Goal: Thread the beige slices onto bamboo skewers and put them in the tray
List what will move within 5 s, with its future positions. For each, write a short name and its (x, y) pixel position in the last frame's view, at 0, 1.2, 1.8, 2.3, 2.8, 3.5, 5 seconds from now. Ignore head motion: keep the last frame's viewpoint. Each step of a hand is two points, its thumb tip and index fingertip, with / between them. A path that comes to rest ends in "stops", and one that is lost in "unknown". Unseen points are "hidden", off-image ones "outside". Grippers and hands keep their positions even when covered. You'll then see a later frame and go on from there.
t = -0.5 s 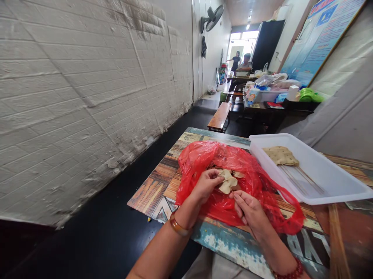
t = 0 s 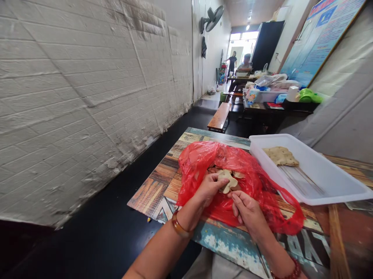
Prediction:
bamboo skewer with beige slices: (230, 184) (227, 183) (230, 186) (227, 185) (248, 177) (253, 176) (249, 177)
beige slice: hidden hidden hidden hidden hidden (228, 169) (221, 173)
left hand: (230, 180)/(232, 181) (225, 173)/(229, 175) (228, 177)/(232, 181) (226, 175)/(229, 176) (212, 165)/(213, 165) (223, 171)/(225, 167) (216, 174)/(218, 173)
right hand: (232, 194)/(228, 197) (229, 196)/(227, 202) (230, 195)/(228, 202) (229, 195)/(227, 201) (251, 191)/(247, 191) (258, 190)/(250, 193) (252, 192)/(247, 196)

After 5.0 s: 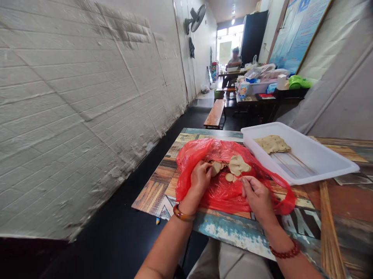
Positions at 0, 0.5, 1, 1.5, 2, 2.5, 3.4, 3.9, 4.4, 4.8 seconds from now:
bamboo skewer with beige slices: (239, 167) (235, 169) (233, 169) (222, 178) stops
left hand: (210, 169)/(213, 168) (210, 169)/(212, 169) (211, 165)/(211, 164) (210, 165)/(208, 164) (207, 163)/(206, 160) (207, 163)/(206, 160) (211, 166)/(211, 163) (209, 164)/(209, 162) (210, 165)/(210, 163) (212, 166)/(212, 163)
right hand: (242, 180)/(239, 185) (239, 179)/(237, 182) (238, 180)/(235, 182) (228, 190)/(226, 193) stops

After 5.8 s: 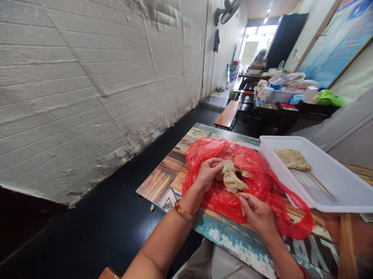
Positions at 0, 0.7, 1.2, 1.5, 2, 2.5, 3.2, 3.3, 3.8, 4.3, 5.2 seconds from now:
left hand: (226, 167)/(223, 163) (226, 166)/(225, 165) (228, 168)/(225, 166) (229, 168)/(227, 166) (227, 165)/(228, 166) (230, 169)/(229, 169) (230, 167)/(232, 170) (230, 168)/(232, 171) (232, 171)/(234, 174) (230, 168)/(231, 169) (234, 170)/(236, 167)

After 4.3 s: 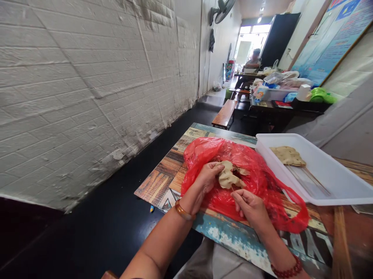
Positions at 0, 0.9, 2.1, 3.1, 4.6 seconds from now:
bamboo skewer with beige slices: (229, 180) (231, 177) (262, 171) (243, 177) (236, 188)
left hand: (227, 167)/(229, 168) (232, 168)/(233, 166) (221, 161)/(222, 161) (225, 165)/(223, 163) (224, 167)/(224, 160)
right hand: (233, 192)/(232, 198) (236, 189)/(234, 196) (263, 187)/(259, 186) (250, 192)/(245, 194) (246, 205)/(241, 205)

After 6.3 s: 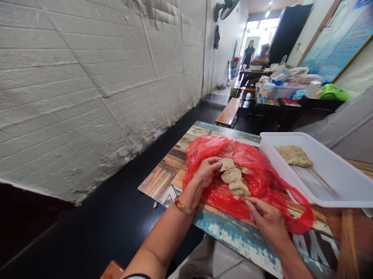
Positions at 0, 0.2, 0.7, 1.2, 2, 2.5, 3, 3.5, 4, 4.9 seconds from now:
bamboo skewer with beige slices: (237, 184) (236, 184) (236, 184) (236, 183) (235, 183) (235, 182) (234, 181) (237, 180) (236, 180) (233, 170)
left hand: (225, 165)/(225, 162) (224, 165)/(224, 162) (225, 165)/(225, 164) (226, 164)/(225, 163) (228, 165)/(226, 165) (226, 163)/(227, 164) (228, 165)/(226, 166) (227, 164)/(227, 164) (226, 164)/(225, 164) (232, 166)/(235, 164)
right hand: (247, 203)/(242, 202) (247, 202)/(242, 201) (246, 203)/(241, 201) (245, 201)/(241, 201) (243, 199)/(240, 203) (241, 197)/(238, 199) (239, 195)/(238, 200) (243, 194)/(241, 199) (243, 194)/(240, 199) (238, 189)/(234, 191)

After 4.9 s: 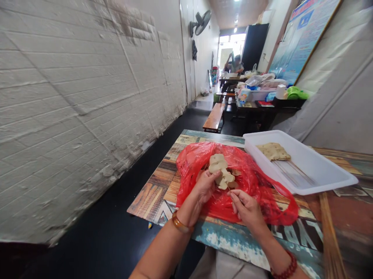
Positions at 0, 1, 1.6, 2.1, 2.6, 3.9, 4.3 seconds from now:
bamboo skewer with beige slices: (223, 175) (220, 177) (220, 176) (217, 180) (217, 180) (220, 169) (249, 149)
left hand: (222, 172)/(225, 169) (215, 167)/(223, 167) (217, 170)/(223, 168) (206, 163)/(211, 163) (207, 165)/(209, 169) (223, 170)/(221, 167) (225, 168)/(225, 163)
right hand: (230, 193)/(227, 196) (227, 195)/(225, 199) (228, 196)/(226, 197) (226, 200)/(225, 201) (226, 200)/(225, 202) (231, 189)/(226, 193) (269, 174)/(260, 176)

